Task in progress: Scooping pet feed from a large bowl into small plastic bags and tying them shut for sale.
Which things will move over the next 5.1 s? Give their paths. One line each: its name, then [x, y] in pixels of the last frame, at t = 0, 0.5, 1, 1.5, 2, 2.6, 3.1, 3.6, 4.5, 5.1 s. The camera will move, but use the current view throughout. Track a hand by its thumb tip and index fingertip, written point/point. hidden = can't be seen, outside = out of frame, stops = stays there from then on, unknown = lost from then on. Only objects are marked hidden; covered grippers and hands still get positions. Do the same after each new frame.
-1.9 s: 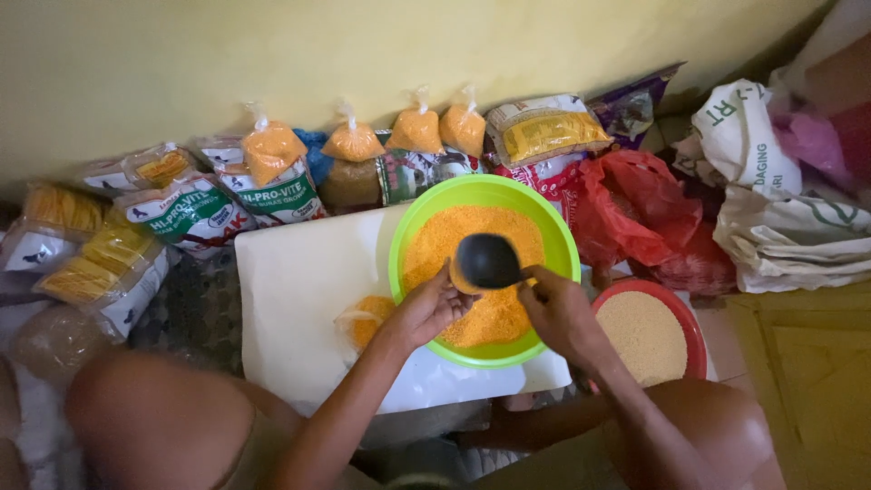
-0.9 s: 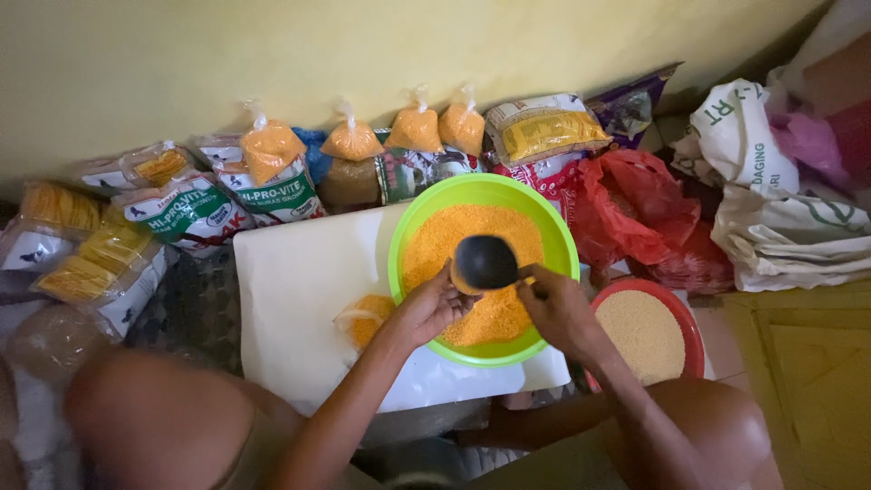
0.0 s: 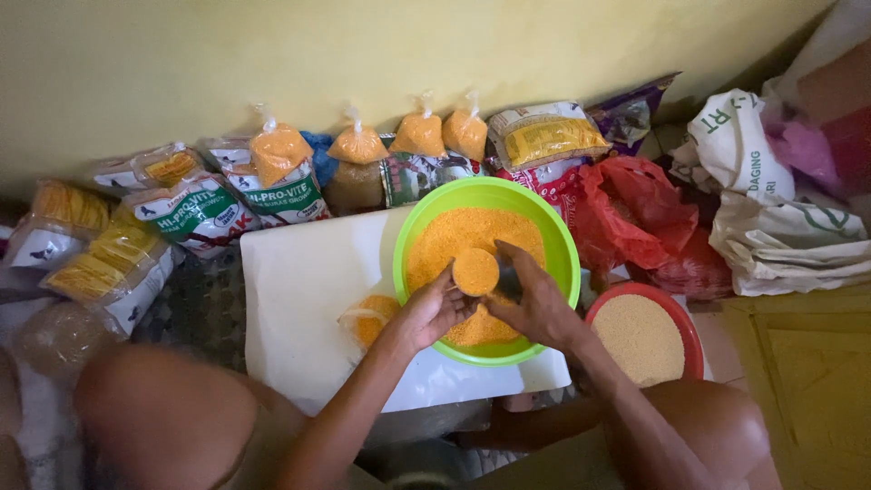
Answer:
small clear measuring cup: [475, 272] [494, 273] [444, 307] [356, 367] [346, 352] [324, 339] [324, 332] [323, 327] [456, 338] [456, 338]
small plastic bag of orange feed: [372, 321] [372, 321] [372, 321] [361, 321] [354, 323] [336, 332] [342, 329] [348, 324] [350, 328] [339, 353]
left hand: [452, 257]/[472, 275] [449, 277]/[449, 243] [365, 330]/[332, 294] [350, 328]/[356, 312] [355, 333]/[357, 319] [337, 317]/[338, 312] [336, 310]/[339, 308] [338, 309]/[345, 305] [336, 315]/[341, 311] [309, 346]/[310, 330]
right hand: [485, 304]/[496, 239] [480, 294]/[498, 244] [447, 332]/[455, 271] [360, 389]/[369, 339] [352, 372]/[363, 332] [324, 366]/[363, 319] [327, 355]/[352, 304] [331, 340]/[343, 292] [365, 319]/[372, 324] [380, 341]/[380, 346]

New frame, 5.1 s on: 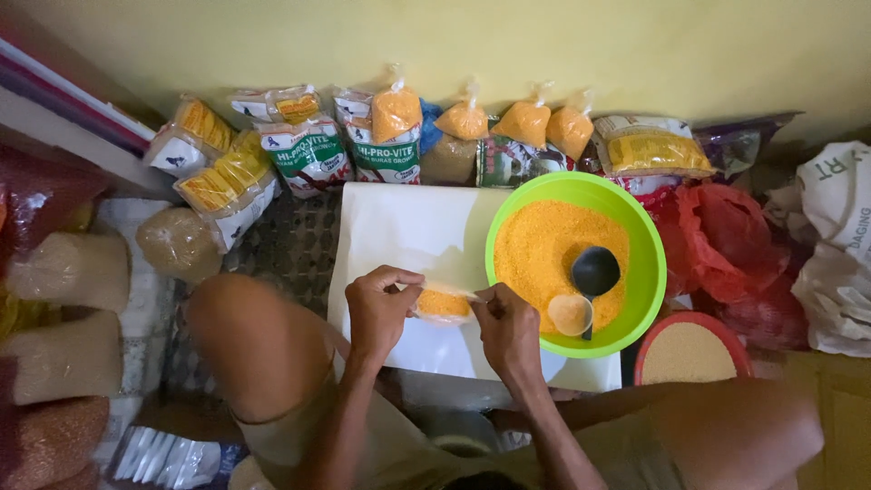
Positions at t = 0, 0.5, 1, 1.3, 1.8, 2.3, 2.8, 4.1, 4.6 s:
small plastic bag of orange feed: [442, 302] [429, 290] [422, 291] [426, 283] [437, 291] [433, 293] [439, 300] [429, 302] [436, 306]
left hand: [419, 289]/[422, 275] [410, 281]/[410, 267] [427, 338]/[406, 253] [467, 295]/[447, 259] [440, 287]/[444, 293] [446, 300]/[444, 296] [436, 287]/[438, 293] [431, 285]/[418, 267] [432, 290]/[430, 292]
right hand: [476, 302]/[475, 306] [489, 302]/[483, 295] [434, 279]/[437, 289] [442, 254]/[448, 269] [462, 232]/[475, 216] [451, 279]/[455, 292] [453, 292]/[444, 284] [450, 303]/[446, 292] [435, 287]/[444, 312]

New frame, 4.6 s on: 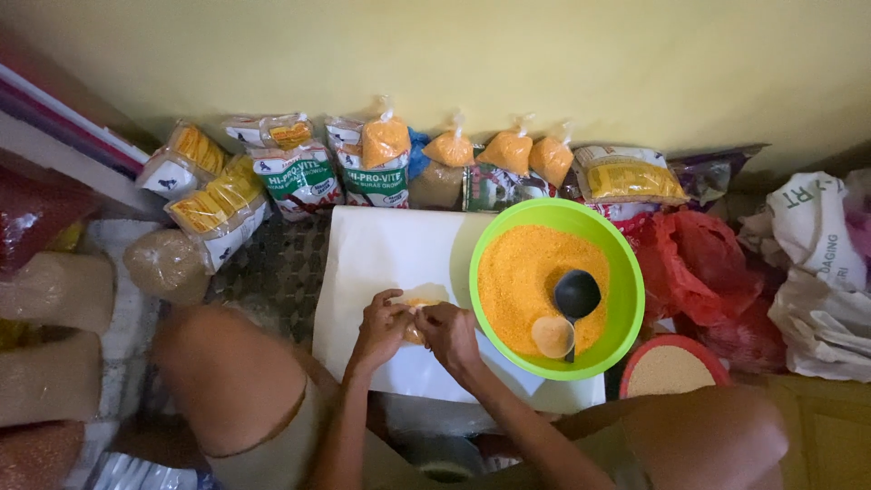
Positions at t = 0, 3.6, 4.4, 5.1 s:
small plastic bag of orange feed: [415, 325] [637, 133] stops
left hand: [415, 311]/[414, 313] [498, 406]/[501, 391] [507, 414]/[516, 386] [529, 407]/[528, 410]
right hand: [418, 308]/[427, 332] [791, 436]/outside [670, 463]/[747, 451] [527, 430]/[532, 428]

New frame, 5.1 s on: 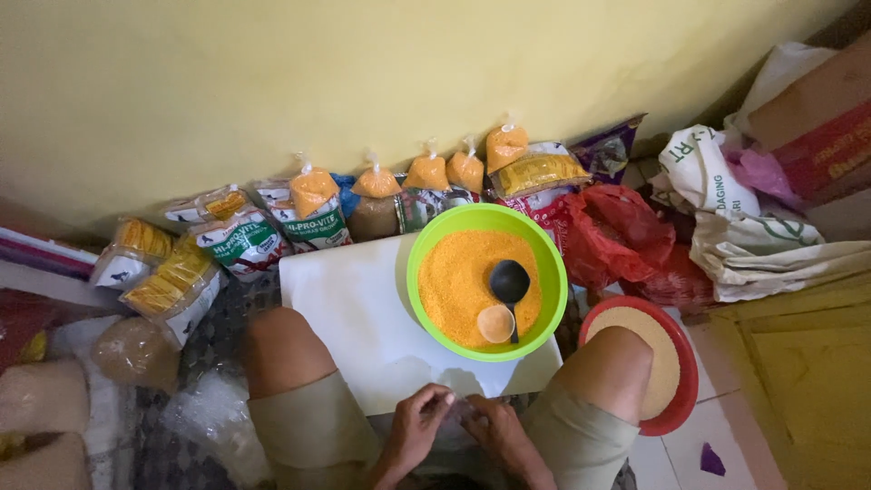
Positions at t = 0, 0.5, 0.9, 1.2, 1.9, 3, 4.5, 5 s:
small clear measuring cup: [495, 323] [495, 323] [495, 323] [495, 323] [495, 323] [495, 323] [433, 297] [435, 299]
empty clear plastic bag: [456, 415] [438, 395] [428, 393] [416, 396] [402, 367] [390, 336] stops
left hand: [451, 399]/[454, 402] [428, 380]/[428, 382] [427, 390]/[428, 393] [397, 385]/[394, 406] [387, 355]/[383, 362] [388, 345]/[384, 341] [444, 291]/[437, 285] [422, 290]/[437, 292]
right hand: [464, 421]/[468, 418] [459, 386]/[454, 400] [421, 410]/[438, 408] [434, 385]/[450, 397] [419, 363]/[424, 367] [401, 368]/[406, 357] [502, 307]/[517, 312] [518, 296]/[524, 302]

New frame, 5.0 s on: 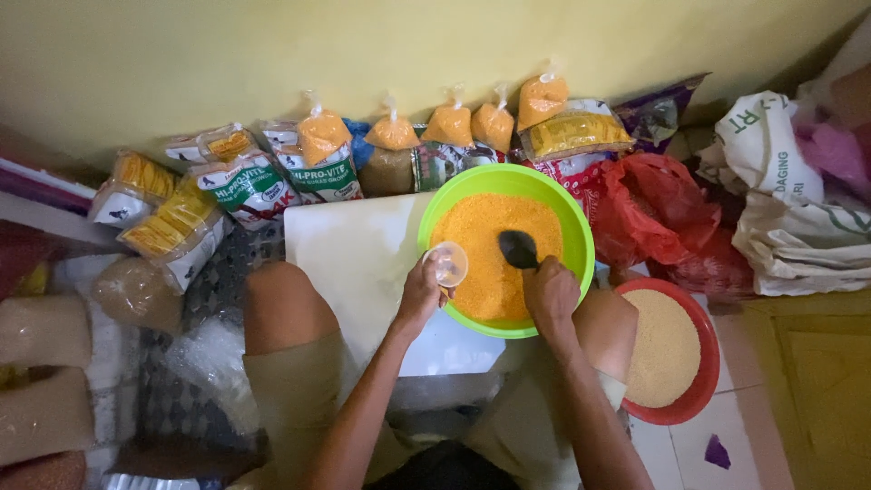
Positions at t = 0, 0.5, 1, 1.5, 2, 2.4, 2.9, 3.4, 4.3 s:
black ladle: [519, 250] [492, 309] [497, 249] [514, 276] [513, 237] [523, 246] [507, 247] [540, 248] [513, 246]
small clear measuring cup: [446, 264] [457, 260] [454, 260] [454, 261] [457, 261] [471, 259] [491, 257] [490, 252] [497, 256]
left hand: [432, 254]/[448, 258] [476, 266]/[452, 242] [460, 258]/[448, 244] [460, 256]/[450, 246] [462, 255]/[456, 253] [467, 246]/[472, 259] [476, 244]/[488, 258] [471, 243]/[475, 264] [483, 243]/[483, 264]
right hand: [536, 269]/[542, 276] [521, 332]/[515, 323] [522, 276]/[520, 258] [539, 293]/[539, 285] [529, 262]/[530, 263] [546, 263]/[540, 266] [533, 269]/[527, 267] [558, 275]/[563, 261] [534, 276]/[532, 261]

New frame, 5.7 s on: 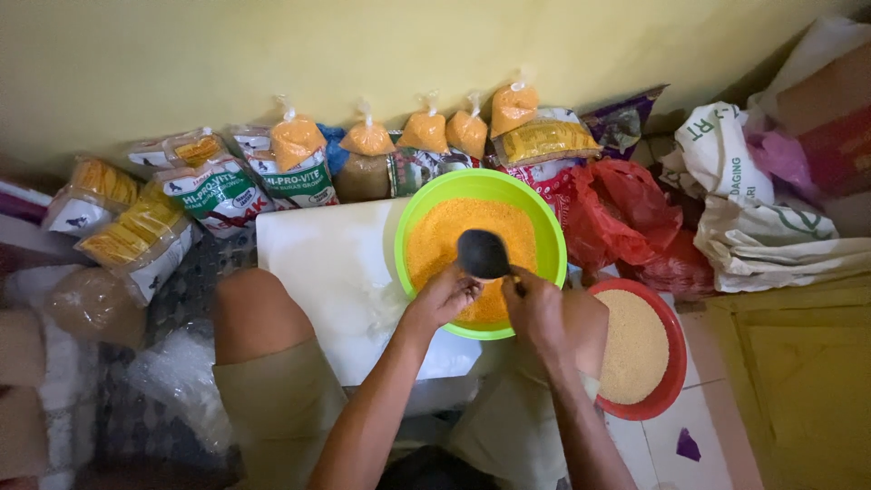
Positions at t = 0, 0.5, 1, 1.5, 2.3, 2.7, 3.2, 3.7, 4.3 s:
black ladle: [483, 255] [479, 262] [491, 262] [487, 250] [518, 254] [506, 265] stops
small clear measuring cup: [475, 272] [470, 276] [470, 270] [474, 268] [478, 262] [480, 265] [492, 279] [418, 342] [402, 346]
left hand: [471, 256]/[472, 266] [465, 247]/[464, 264] [461, 244]/[472, 259] [467, 248]/[472, 262] [462, 247]/[474, 261] [463, 249]/[471, 270] [427, 291]/[420, 282] [383, 321]/[380, 304] [372, 323]/[372, 314]
right hand: [502, 280]/[504, 270] [504, 286]/[500, 276] [514, 290]/[514, 284] [508, 275]/[506, 268] [534, 276]/[536, 273] [487, 289]/[509, 246] [471, 294]/[502, 259] [403, 369]/[425, 318] [389, 367]/[405, 325]

